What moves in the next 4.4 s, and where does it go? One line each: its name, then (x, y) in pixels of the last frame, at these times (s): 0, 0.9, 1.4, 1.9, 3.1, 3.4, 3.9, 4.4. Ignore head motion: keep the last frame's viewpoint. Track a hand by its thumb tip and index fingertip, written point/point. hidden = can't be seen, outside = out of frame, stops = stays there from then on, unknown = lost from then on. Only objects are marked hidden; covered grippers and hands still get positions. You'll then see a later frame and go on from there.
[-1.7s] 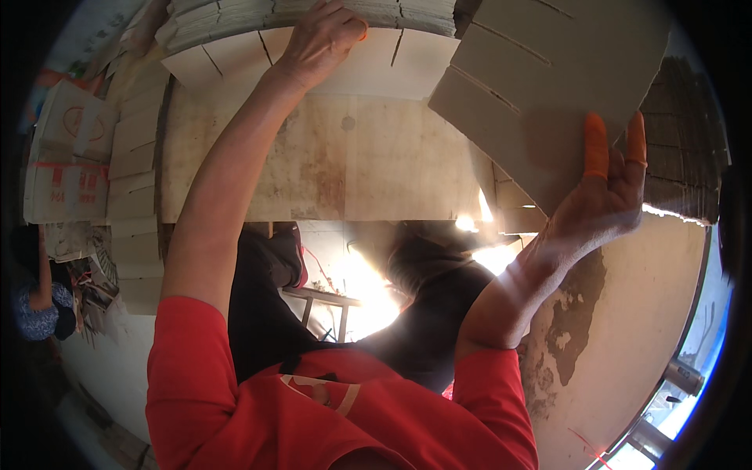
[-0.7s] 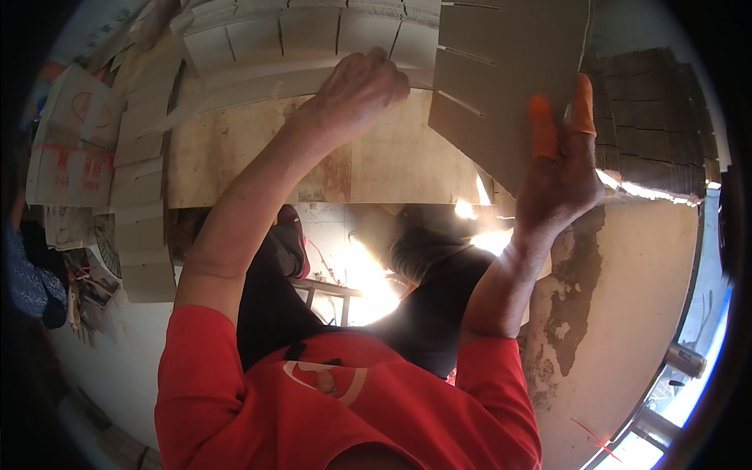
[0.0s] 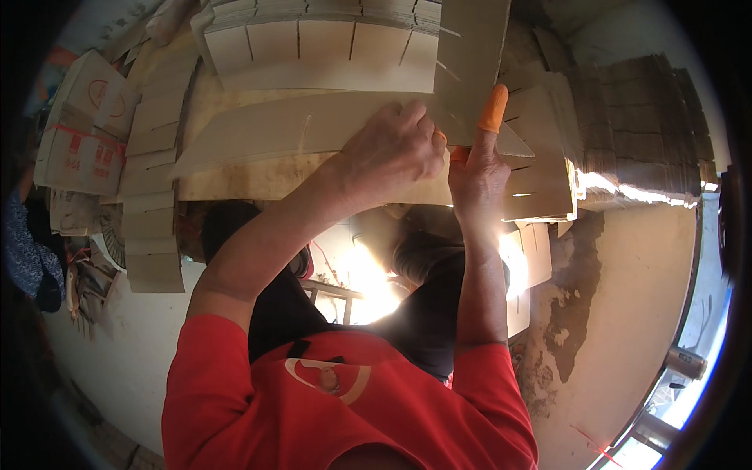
short slotted cardboard divider: (470, 61) (491, 66) (498, 72) (497, 77) (468, 56) (464, 52) (465, 72) (474, 81)
long slotted cardboard strip: (323, 127) (368, 149) (370, 166) (368, 175) (381, 192) (377, 196) (378, 200) (371, 192)
long slotted cardboard strip: (323, 53) (334, 58) (322, 73) (324, 78) (371, 147) (366, 151) (374, 158) (373, 153)
long slotted cardboard strip: hidden hidden (324, 36) (324, 36) (332, 54) (318, 61) (339, 71) (378, 93)
left hand: (406, 151)/(414, 143) (367, 42)/(377, 34) (385, 65)/(394, 65) (395, 74)/(399, 77) (366, 33)/(376, 26) (375, 49)/(387, 48) (396, 60)/(403, 58) (423, 66)/(406, 43)
right hand: (465, 151)/(496, 95) (466, 152)/(507, 118) (478, 174)/(512, 133) (476, 184)/(514, 141) (466, 174)/(491, 129) (462, 176)/(488, 136) (465, 188)/(492, 145) (466, 184)/(493, 144)

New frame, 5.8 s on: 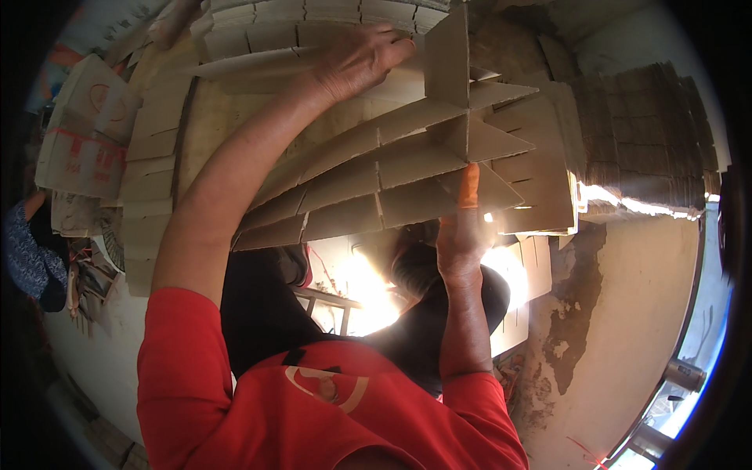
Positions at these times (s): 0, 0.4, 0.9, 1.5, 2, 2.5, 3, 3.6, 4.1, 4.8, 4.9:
short slotted cardboard divider: (449, 92) (452, 100) (433, 130) (444, 134) (448, 146) (453, 149) hidden hidden hidden hidden hidden
long slotted cardboard strip: (358, 215) (358, 220) (350, 214) (348, 196) (347, 186) (351, 190) (348, 198) (363, 194) (359, 191) stops
long slotted cardboard strip: (358, 176) (359, 181) (356, 181) (349, 157) (344, 150) (350, 150) (341, 159) (312, 149) (314, 144) (328, 143) (329, 142)
long slotted cardboard strip: (358, 139) (358, 148) (356, 150) (350, 124) (344, 114) (348, 110) (320, 121) (302, 118) (300, 117) (319, 112) (319, 113)
long slotted cardboard strip: (305, 70) (313, 67) (318, 88) (348, 95) (340, 85) (342, 83) (304, 99) (287, 97) (285, 95) (306, 86) (307, 87)
short slotted cardboard divider: hidden hidden hidden (531, 161) (533, 162) (552, 136) (460, 129) (427, 129) (391, 122) stops
left hand: (388, 52)/(398, 52) (388, 62)/(402, 62) (391, 85)/(400, 78) (282, 132)/(281, 93) (242, 124)/(246, 115) (252, 112)/(255, 102) (339, 182)/(328, 148) (347, 189)/(348, 179) (350, 185)/(352, 175) (350, 178)/(353, 169) (349, 177)/(352, 168)
right hand: (456, 206)/(472, 163) (455, 218)/(476, 174) (451, 219)/(464, 171) (459, 189)/(469, 150) (547, 196)/(571, 183) (583, 180)/(595, 178) (532, 161)/(543, 91) (490, 158)/(495, 93) (431, 170)/(430, 99) (429, 171)/(420, 108) (431, 169)/(421, 106)

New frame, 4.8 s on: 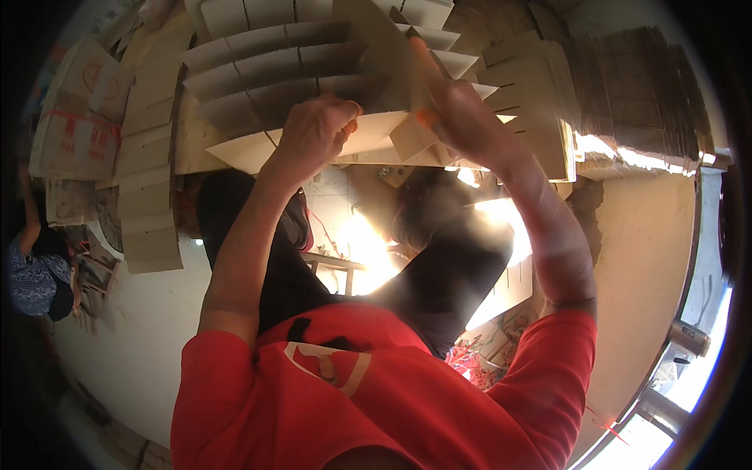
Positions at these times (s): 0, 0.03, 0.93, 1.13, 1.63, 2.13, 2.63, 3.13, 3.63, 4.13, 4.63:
long slotted cardboard strip: (364, 132) (364, 132) (360, 135) (359, 134) (364, 132) (357, 133) (343, 136) (326, 138) (321, 137) (330, 135) (369, 131)
long slotted cardboard strip: (329, 90) (329, 90) (333, 90) (332, 91) (352, 102) (345, 100) (329, 102) (294, 99) (278, 102) (312, 97) (356, 97)
long slotted cardboard strip: (320, 61) (320, 62) (323, 63) (324, 66) (340, 68) (334, 67) (315, 71) (282, 74) (271, 79) (302, 71) (342, 66)
long slotted cardboard strip: (308, 35) (309, 36) (313, 37) (314, 41) (329, 38) (322, 38) (302, 43) (270, 48) (258, 54) (293, 43) (328, 39)
short slotted cardboard divider: (394, 65) (395, 65) (397, 74) (383, 75) (396, 91) stops
short slotted cardboard divider: (529, 100) (529, 100) (529, 100) (529, 100) (524, 111) (541, 101) (527, 48) (354, 56) (325, 70) (316, 87) (314, 79)
short slotted cardboard divider: hidden hidden hidden hidden hidden hidden (488, 78) (488, 78) (488, 78) (488, 78) (525, 109)
left hand: (352, 124)/(355, 114) (351, 123)/(353, 114) (350, 124)/(353, 113) (349, 123)/(352, 112) (319, 135)/(320, 108) (310, 130)/(310, 107) (311, 133)/(307, 122) (310, 130)/(311, 127) (315, 129)/(315, 120) (315, 130)/(316, 114) (330, 151)/(347, 103)
right hand: (431, 110)/(419, 52) (433, 108)/(420, 50) (429, 109)/(414, 56) (409, 139)/(399, 79) (543, 135)/(563, 116) (562, 114)/(572, 126) (583, 43)/(595, 24) (415, 30)/outside (366, 58)/(356, 9) (353, 88)/(356, 71) (543, 138)/(562, 124)

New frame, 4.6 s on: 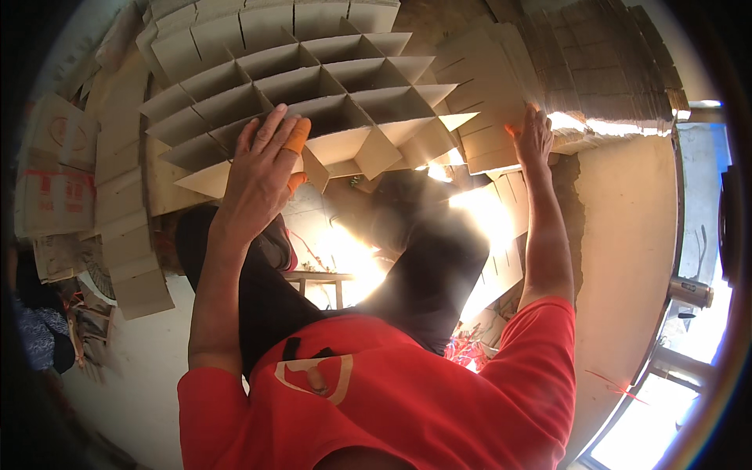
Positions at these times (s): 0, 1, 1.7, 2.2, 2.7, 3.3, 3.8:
short slotted cardboard divider: (417, 96) (417, 96) (417, 96) (417, 96) (417, 96) (417, 96) (351, 85)
long slotted cardboard strip: (329, 147) (252, 174) (299, 175) (296, 180) (282, 176) (282, 175) (319, 148)
long slotted cardboard strip: (311, 115) (217, 140) (265, 126) (307, 117) (303, 113) (297, 117) (276, 121)
long slotted cardboard strip: (294, 86) (194, 119) (185, 125) (290, 92) (276, 85) (271, 89) (258, 108)
long slotted cardboard strip: (276, 61) (175, 98) (161, 105) (261, 69) (253, 63) (248, 66) (233, 70)
short slotted cardboard divider: (353, 103) (353, 103) (353, 103) (353, 103) (353, 103) (353, 103) (318, 89)
short slotted cardboard divider: (268, 103) (268, 103) (268, 103) (268, 103) (268, 103) (238, 107) (215, 111)
short slotted cardboard divider: (488, 96) (144, 153) (102, 179) (95, 180) (110, 163) (103, 172) (145, 159)
left hand: (294, 172)/(303, 123) (227, 166)/(224, 158) (233, 160)/(228, 153) (234, 159)/(231, 155) (235, 156)/(233, 149) stops
right hand: (510, 122)/(528, 105) (302, 74)/(296, 24) (264, 94)/(245, 48) (245, 133)/(226, 95) (250, 149)/(240, 132) (257, 155)/(227, 104) (262, 161)/(236, 113)

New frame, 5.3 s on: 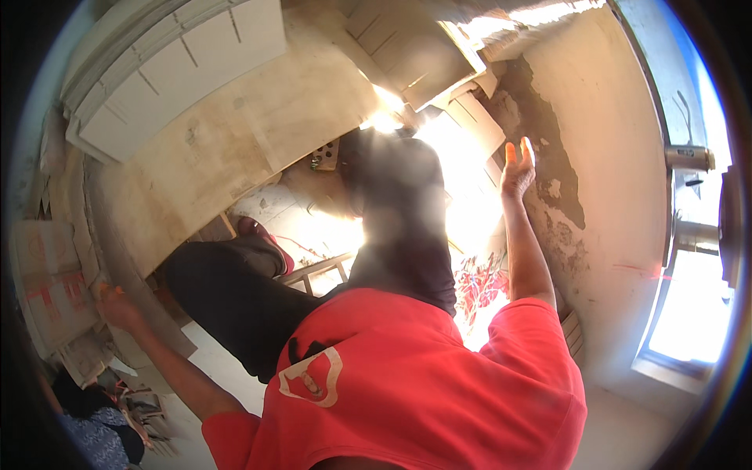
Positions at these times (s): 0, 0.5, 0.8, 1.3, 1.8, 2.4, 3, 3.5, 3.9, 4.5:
bundle of slotted cardboard dividers: (464, 141) (446, 155) (438, 140) (436, 142) (450, 152) (406, 23) (398, 51) stops
bundle of slotted cardboard dividers: hidden hidden (493, 195) (493, 195) (493, 195) (493, 195) (493, 195) (488, 194) (489, 197) (553, 187)
left hand: (112, 287)/(103, 285) (134, 255)/(121, 251) (156, 254)/(144, 246) (163, 252)/(152, 243) (162, 251)/(154, 244) (164, 248)/(158, 242) (159, 247)/(153, 242) (159, 247)/(153, 243) (160, 250)/(154, 244) (174, 244)/(169, 240)
right hand: (511, 145)/(524, 139) (463, 157)/(456, 169) (453, 148)/(446, 154) (458, 155)/(454, 157) (478, 163)/(481, 162) (427, 26)/(435, 3) (486, 225)/(479, 231) (482, 229)/(475, 223) (476, 229)/(467, 214) (547, 218)/(558, 200)

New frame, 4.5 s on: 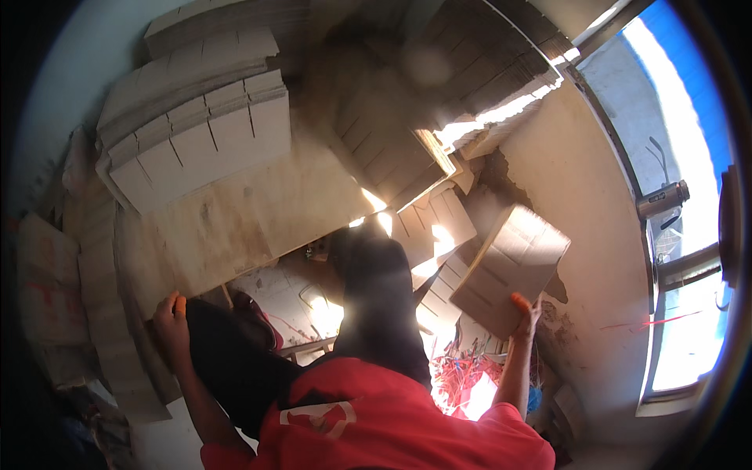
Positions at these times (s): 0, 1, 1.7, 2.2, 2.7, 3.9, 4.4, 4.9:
bundle of slotted cardboard dividers: (510, 270) (344, 152) (345, 143) (354, 145) (394, 146) (357, 190) stops
short slotted cardboard divider: hidden hidden hidden hidden (336, 110) (355, 126) (362, 97) (320, 89)
left hand: (179, 298)/(174, 294) (184, 303)/(177, 297) (186, 229)/(177, 213) (214, 130)/(212, 108) (397, 124)/(384, 118) (336, 227)/(333, 220) (225, 121)/(219, 100) (222, 129)/(225, 122)
right hand: (519, 298)/(530, 281) (375, 166)/(400, 129) (396, 142)/(401, 140) (386, 156)/(393, 155) (348, 173)/(348, 156) (364, 143)/(370, 134) (385, 133)/(400, 116) (347, 132)/(367, 107)

